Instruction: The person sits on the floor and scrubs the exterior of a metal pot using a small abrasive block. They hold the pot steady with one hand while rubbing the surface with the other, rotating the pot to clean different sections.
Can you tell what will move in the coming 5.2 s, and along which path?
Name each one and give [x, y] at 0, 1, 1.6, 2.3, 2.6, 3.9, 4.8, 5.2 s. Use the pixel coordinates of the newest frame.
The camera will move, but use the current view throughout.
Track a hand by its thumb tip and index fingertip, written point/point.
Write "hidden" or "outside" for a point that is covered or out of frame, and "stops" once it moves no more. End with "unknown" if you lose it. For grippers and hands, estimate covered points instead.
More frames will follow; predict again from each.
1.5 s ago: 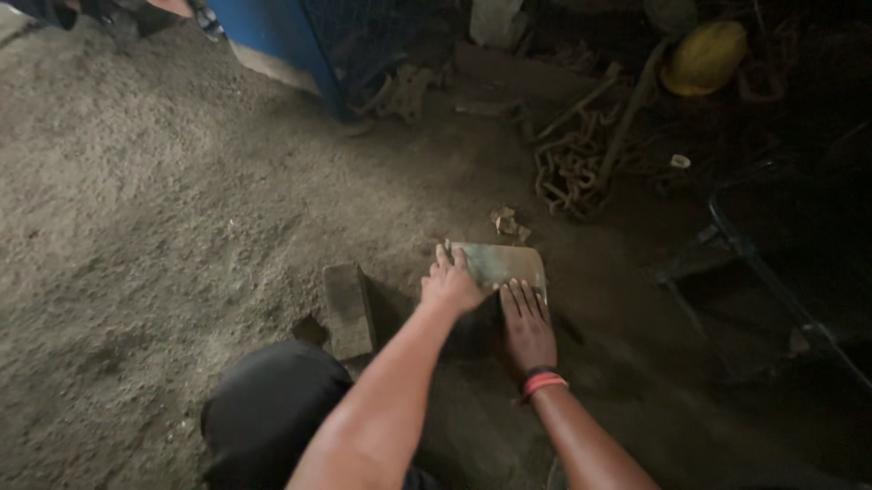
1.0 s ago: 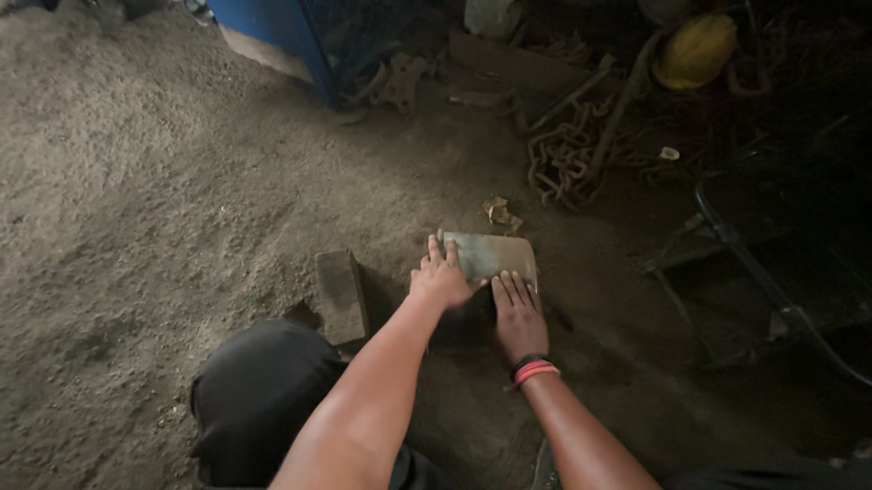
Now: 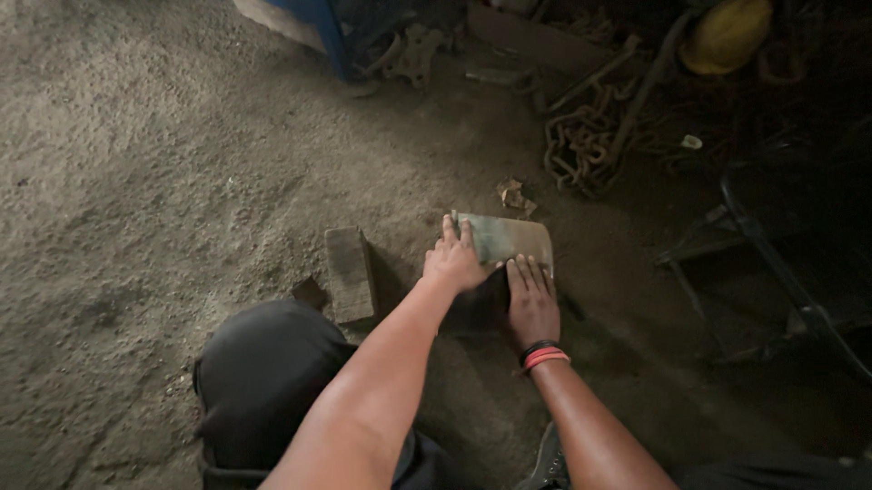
metal pot: [496, 268] [498, 265] [501, 280] [506, 278] [504, 283] [504, 292] stops
left hand: [501, 266]/[461, 216] [476, 240]/[464, 250] [478, 240]/[465, 251] [482, 232]/[469, 243] [475, 248]/[462, 259] [452, 248]/[462, 268] [457, 255]/[461, 275] [457, 258]/[459, 278]
right hand: [515, 287]/[512, 260] [505, 248]/[519, 238] [492, 325]/[515, 294] [494, 332]/[522, 298] [494, 262]/[520, 241] [486, 264]/[487, 252] [502, 258]/[502, 260] [498, 241]/[491, 241]

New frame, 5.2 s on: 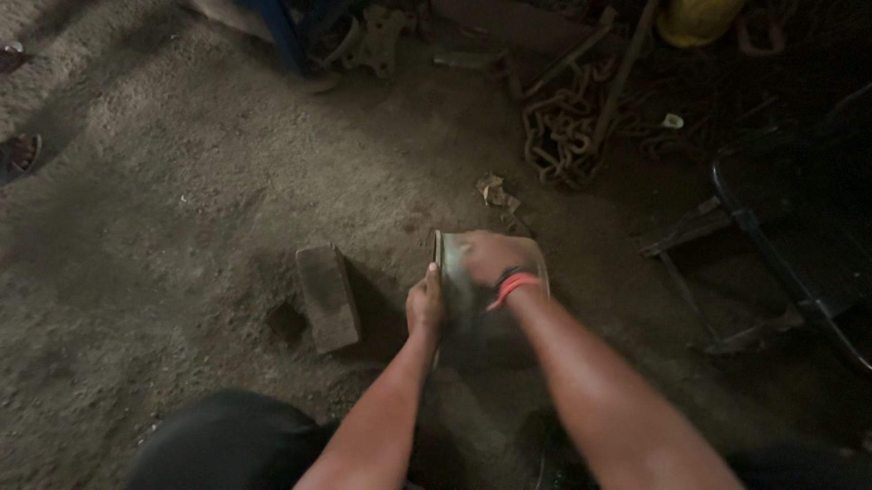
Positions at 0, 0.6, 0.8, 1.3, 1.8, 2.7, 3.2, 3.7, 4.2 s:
small abrasive block: hidden hidden [474, 268] [503, 276] [507, 274] [513, 271] [477, 282] [505, 275] hidden
left hand: [432, 266]/[437, 284] [431, 267]/[434, 284] [428, 262]/[436, 284] [429, 261]/[440, 283] [431, 254]/[443, 278] [436, 256]/[451, 276] [436, 257]/[448, 267] [435, 257]/[448, 274] [429, 255]/[438, 269]
right hand: [475, 247]/[468, 245] [505, 248]/[505, 251] [459, 283]/[458, 271] [492, 305]/[485, 300] [514, 283]/[517, 258] [501, 284]/[510, 252] [466, 299]/[466, 273] [499, 297]/[496, 300] [519, 275]/[522, 251]

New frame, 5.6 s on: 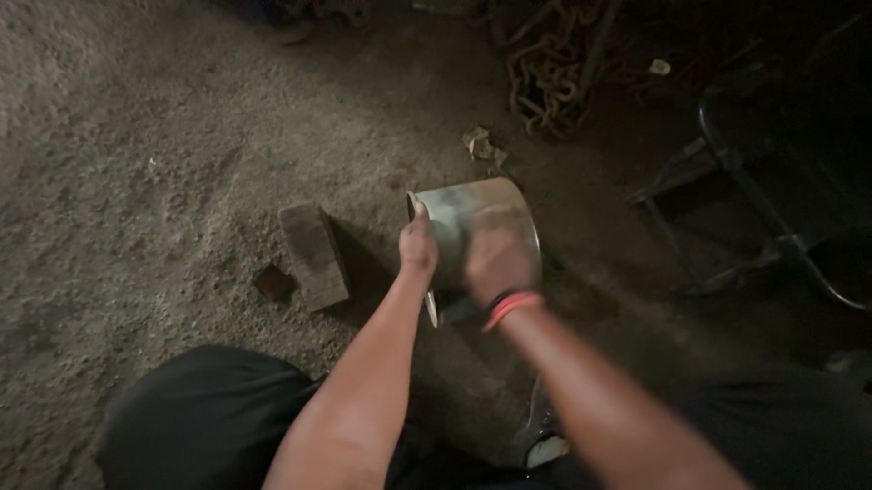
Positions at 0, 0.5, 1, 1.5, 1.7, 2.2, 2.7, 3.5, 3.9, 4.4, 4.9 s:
small abrasive block: [497, 220] [465, 232] [464, 240] hidden hidden hidden hidden hidden [485, 225] [502, 215] [498, 217]
right hand: [480, 241]/[483, 216] [459, 250]/[459, 221] [457, 259]/[454, 228] [487, 233]/[494, 209] [486, 233]/[492, 209] [486, 231]/[492, 208] [486, 229]/[492, 207] [486, 230]/[492, 208] [465, 245]/[469, 216] [475, 230]/[483, 208] [474, 231]/[480, 219]

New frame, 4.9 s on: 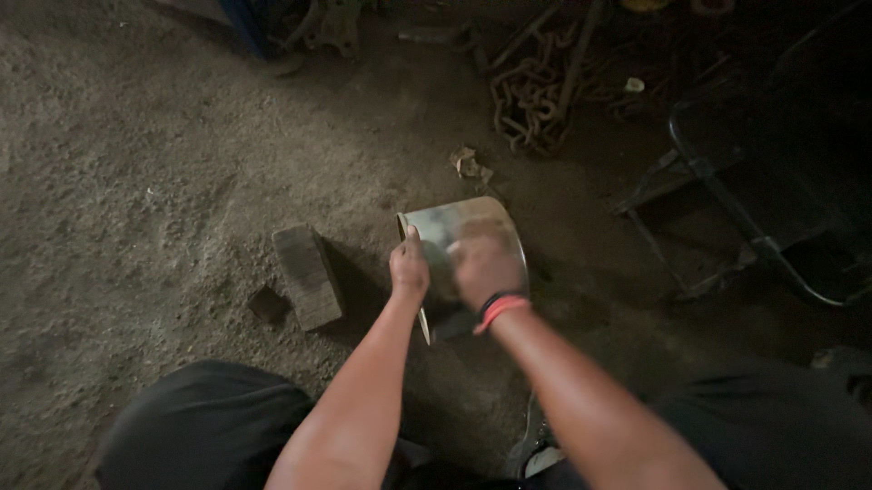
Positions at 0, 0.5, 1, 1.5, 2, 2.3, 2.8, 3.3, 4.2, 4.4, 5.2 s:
small abrasive block: [480, 231] [449, 250] [461, 240] [488, 221] [473, 232] [485, 229] [464, 241] [443, 254] [444, 253] [446, 253] [454, 253]
left hand: [412, 229]/[424, 251] [412, 225]/[422, 246] [406, 221]/[406, 227] [405, 217]/[403, 222] [404, 224]/[410, 233] stops
right hand: [457, 246]/[463, 234] [442, 266]/[438, 241] [459, 261]/[450, 232] [466, 234]/[478, 208] [449, 252]/[455, 228] [464, 240]/[473, 226] [448, 253]/[454, 239] [440, 274]/[436, 248] [428, 276]/[425, 244] [482, 244]/[489, 223] [447, 275]/[443, 256]

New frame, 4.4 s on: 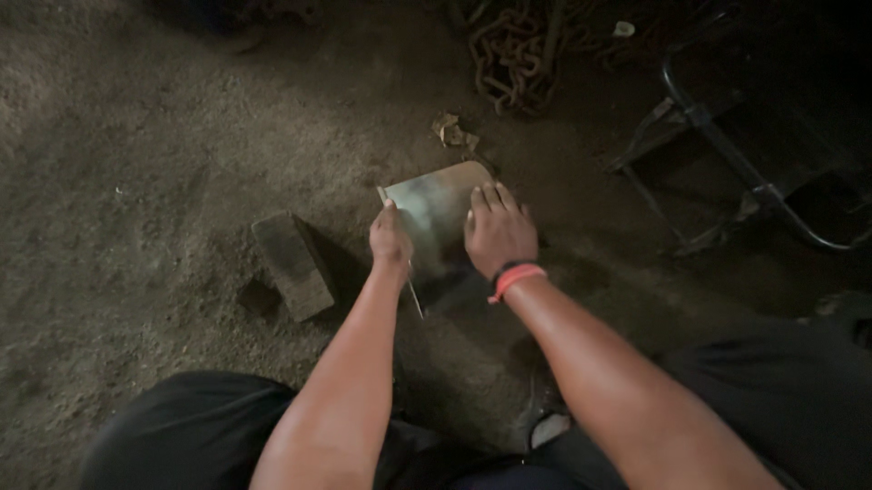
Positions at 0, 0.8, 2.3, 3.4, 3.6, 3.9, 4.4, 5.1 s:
small abrasive block: [435, 226] [444, 225] [485, 196] [479, 201] [441, 230] [471, 205] [459, 214] [488, 199]
right hand: [472, 213]/[478, 189] [439, 248]/[433, 228] [473, 214]/[472, 197] [463, 220]/[461, 198] [431, 253]/[427, 225] [456, 230]/[457, 203] [444, 243]/[443, 212] [474, 224]/[473, 192]

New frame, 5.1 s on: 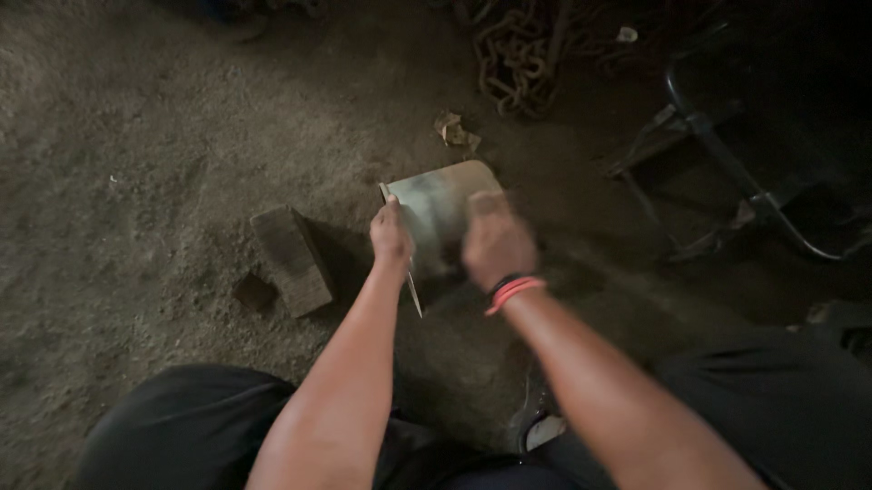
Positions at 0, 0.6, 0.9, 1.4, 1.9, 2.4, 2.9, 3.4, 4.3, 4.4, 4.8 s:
metal pot: [452, 233] [454, 232] [453, 237] [455, 232] [451, 231] [452, 230] [452, 232] [455, 242] [458, 249] [469, 251] [462, 254]
small abrasive block: [488, 206] [502, 203] [464, 229] [471, 223] [482, 232] [497, 209] [486, 205] [434, 257] [430, 252] [425, 222] [419, 230]
left hand: [391, 200]/[403, 213] [392, 199]/[401, 211] [391, 200]/[401, 212] [390, 198]/[402, 215] [391, 187]/[392, 196] [393, 188]/[394, 196] [397, 194]/[399, 205] [382, 194]/[402, 209] [380, 206]/[407, 224] [397, 217]/[423, 233] [390, 215]/[414, 236]
right hand: [472, 229]/[473, 197] [478, 226]/[485, 195] [456, 256]/[450, 225] [457, 249]/[453, 219] [474, 255]/[467, 220] [482, 227]/[484, 199] [470, 225]/[473, 199] [437, 292]/[419, 261] [437, 277]/[412, 244] [418, 239]/[409, 219] [412, 259]/[402, 226]

